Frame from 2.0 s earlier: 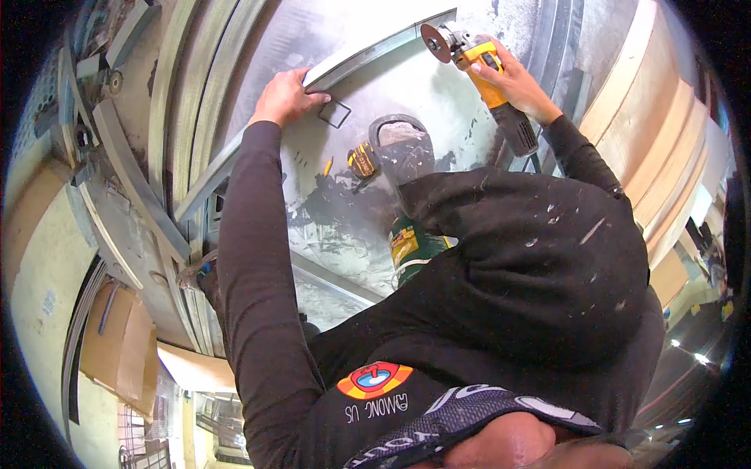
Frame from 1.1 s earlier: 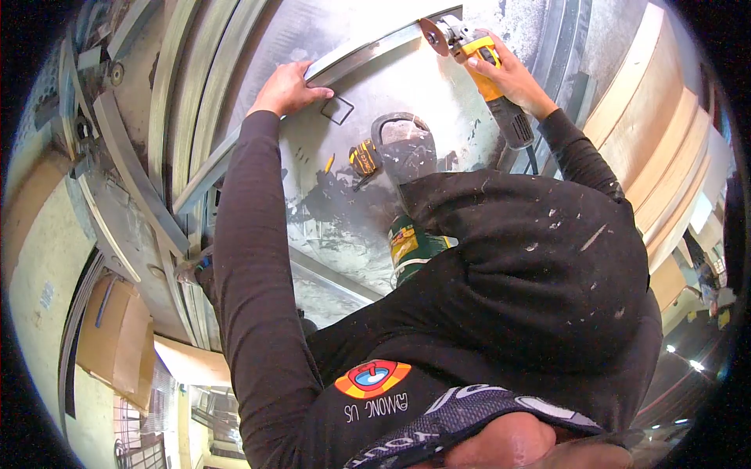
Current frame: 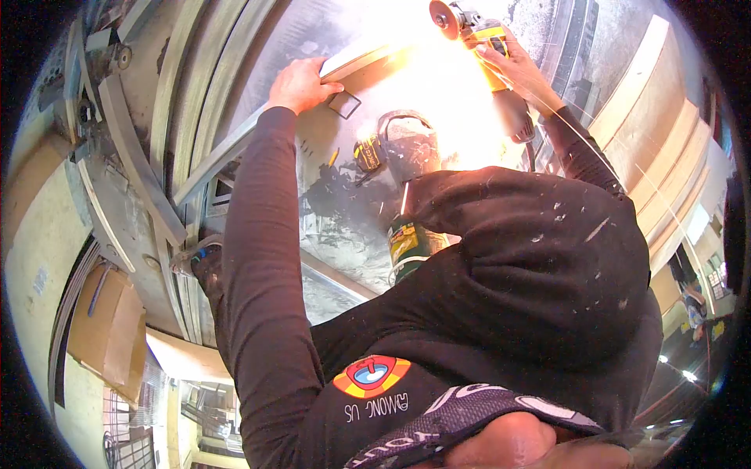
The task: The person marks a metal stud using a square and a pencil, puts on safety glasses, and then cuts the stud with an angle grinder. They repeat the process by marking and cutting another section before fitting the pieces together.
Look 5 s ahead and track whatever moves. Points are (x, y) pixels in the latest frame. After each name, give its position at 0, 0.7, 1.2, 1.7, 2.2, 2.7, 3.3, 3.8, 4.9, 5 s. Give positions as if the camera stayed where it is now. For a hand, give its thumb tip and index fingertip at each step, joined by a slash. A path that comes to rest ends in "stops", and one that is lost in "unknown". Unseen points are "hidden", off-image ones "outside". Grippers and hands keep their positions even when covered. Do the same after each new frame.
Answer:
yellow and black angle grinder: (494, 70) (501, 76) (498, 87) (498, 87) (500, 90) (501, 88) (508, 91) (507, 112) (503, 105) (501, 105)
long galvanized metal stud: (329, 68) (332, 78) (336, 77) (337, 78) (337, 78) (338, 78) (344, 87) (340, 85) stops
left hand: (340, 86)/(328, 69) (339, 88)/(329, 72) (335, 86)/(329, 73) (343, 86)/(330, 71) (343, 86)/(329, 73) (341, 86)/(329, 72) (342, 98)/(330, 71) (344, 102)/(326, 86) (342, 98)/(324, 78) (344, 98)/(324, 78)
right hand: (479, 48)/(483, 26) (490, 51)/(491, 32) (487, 63)/(491, 39) (486, 63)/(488, 42) (487, 64)/(491, 43) (487, 62)/(485, 43) (498, 66)/(497, 49) (496, 88)/(497, 65) (489, 81)/(491, 63) (488, 82)/(489, 64)

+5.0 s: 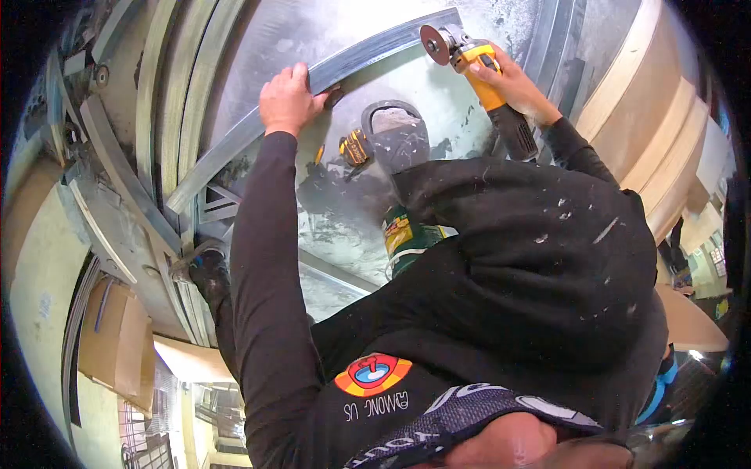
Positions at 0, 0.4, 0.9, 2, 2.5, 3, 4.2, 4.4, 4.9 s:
right hand: (473, 66)/(473, 47) (472, 64)/(474, 44) (471, 64)/(477, 39) (470, 66)/(475, 41) (470, 65)/(475, 41) (468, 64)/(474, 43) (466, 58)/(469, 39) (467, 60)/(473, 39) (463, 54)/(469, 35)

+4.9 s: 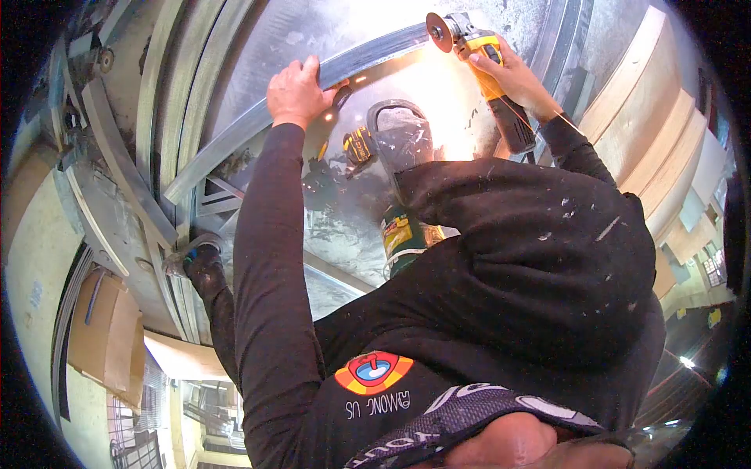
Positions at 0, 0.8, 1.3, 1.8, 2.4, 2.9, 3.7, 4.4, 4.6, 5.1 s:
yellow and black angle grinder: (488, 81) (487, 77) (488, 81) (489, 82) (487, 80) (505, 85) (496, 89) (492, 83) stops
left hand: (344, 84)/(312, 69) (344, 85)/(314, 67) (345, 83)/(314, 71) (349, 82)/(313, 72) (346, 85)/(312, 71) (324, 80)/(314, 68) stops
right hand: (473, 57)/(477, 40) (472, 53)/(476, 38) (473, 58)/(475, 39) (472, 57)/(475, 39) (470, 55)/(474, 36) (497, 60)/(497, 38) (481, 68)/(486, 39) (478, 63)/(484, 37) (477, 63)/(482, 36) (475, 57)/(481, 33)

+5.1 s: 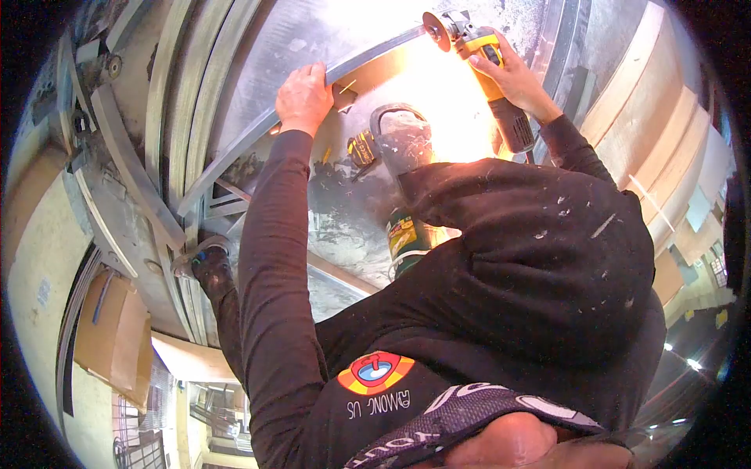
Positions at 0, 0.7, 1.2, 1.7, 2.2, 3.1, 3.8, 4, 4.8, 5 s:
yellow and black angle grinder: (489, 80) (489, 80) (497, 85) (501, 87) (550, 50) (639, 126) (313, 233) (318, 223) (326, 221) (325, 218)
long galvanized metal stud: (331, 75) (331, 76) (332, 81) (312, 97) (221, 194) (190, 364) (200, 302) (198, 287) (205, 251) (209, 258)
left hand: (331, 82)/(321, 67) (327, 84)/(321, 69) (332, 93)/(321, 71) (304, 107)/(292, 86) (217, 192)/(182, 191) (186, 343)/(167, 363) (198, 284)/(179, 290) (198, 272)/(177, 268) (212, 228)/(200, 228) (218, 236)/(204, 234)
right hand: (472, 58)/(478, 35) (473, 59)/(475, 33) (489, 64)/(491, 41) (496, 69)/(502, 42) (526, 54)/outside unknown

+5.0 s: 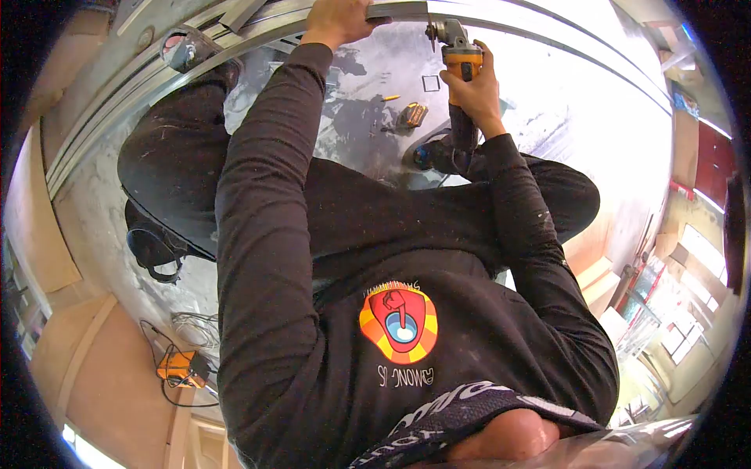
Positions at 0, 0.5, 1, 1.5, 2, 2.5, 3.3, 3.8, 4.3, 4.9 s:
yellow and black angle grinder: (461, 75) (462, 76) (462, 76) (462, 75) (461, 74) (461, 75) (466, 86) (472, 79) (459, 78) (475, 89)
long galvanized metal stud: (329, 20) (327, 21) (327, 21) (326, 21) (328, 22) (327, 23) (347, 17) (329, 9) (302, 13) (315, 16)
left hand: (387, 18)/(365, 11) (382, 19)/(365, 11) (386, 19)/(365, 9) (388, 18)/(363, 11) (390, 20)/(362, 11) (389, 22)/(362, 13) (376, 27)/(350, 11) (366, 27)/(348, 9) (365, 25)/(353, 3) (380, 32)/(365, 7)
right hand: (444, 73)/(477, 43) (442, 74)/(477, 44) (442, 74)/(476, 44) (440, 73)/(476, 42) (438, 72)/(476, 40) (438, 70)/(476, 39) (452, 94)/(487, 62) (452, 86)/(486, 60) (442, 80)/(482, 46) (455, 85)/(497, 50)

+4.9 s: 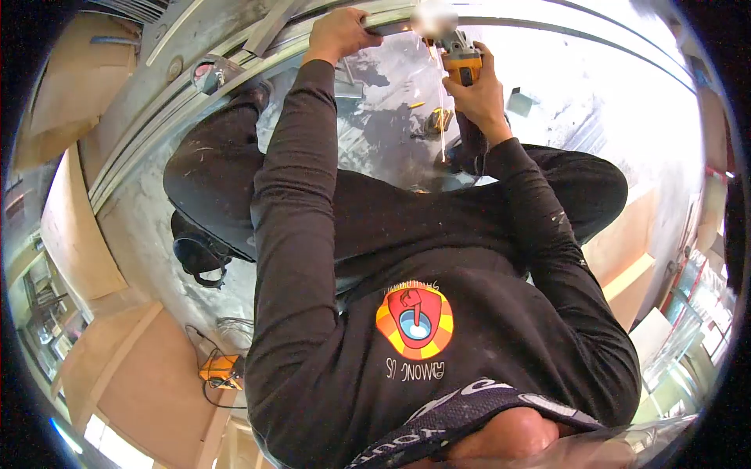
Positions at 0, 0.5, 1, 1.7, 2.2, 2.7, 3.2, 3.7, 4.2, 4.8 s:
yellow and black angle grinder: (464, 77) (473, 83) (471, 83) (463, 91) (469, 87) (456, 93) (456, 91) (453, 92) (449, 88) (448, 94)
long galvanized metal stud: (329, 34) (341, 40) (347, 45) (343, 42) (336, 45) (321, 41) (325, 43) (318, 57) (321, 60) (324, 60)
left hand: (382, 41)/(368, 22) (390, 45)/(369, 34) (392, 47)/(373, 36) (385, 44)/(367, 32) (370, 44)/(363, 22) (360, 36)/(355, 18) (364, 42)/(357, 40) (377, 37)/(371, 37) (378, 42)/(373, 41) (378, 47)/(374, 44)
right hand: (446, 77)/(477, 41) (454, 85)/(485, 49) (452, 84)/(484, 53) (447, 90)/(476, 62) (452, 86)/(482, 58) (440, 92)/(471, 56) (438, 89)/(468, 56) (435, 92)/(466, 60) stops

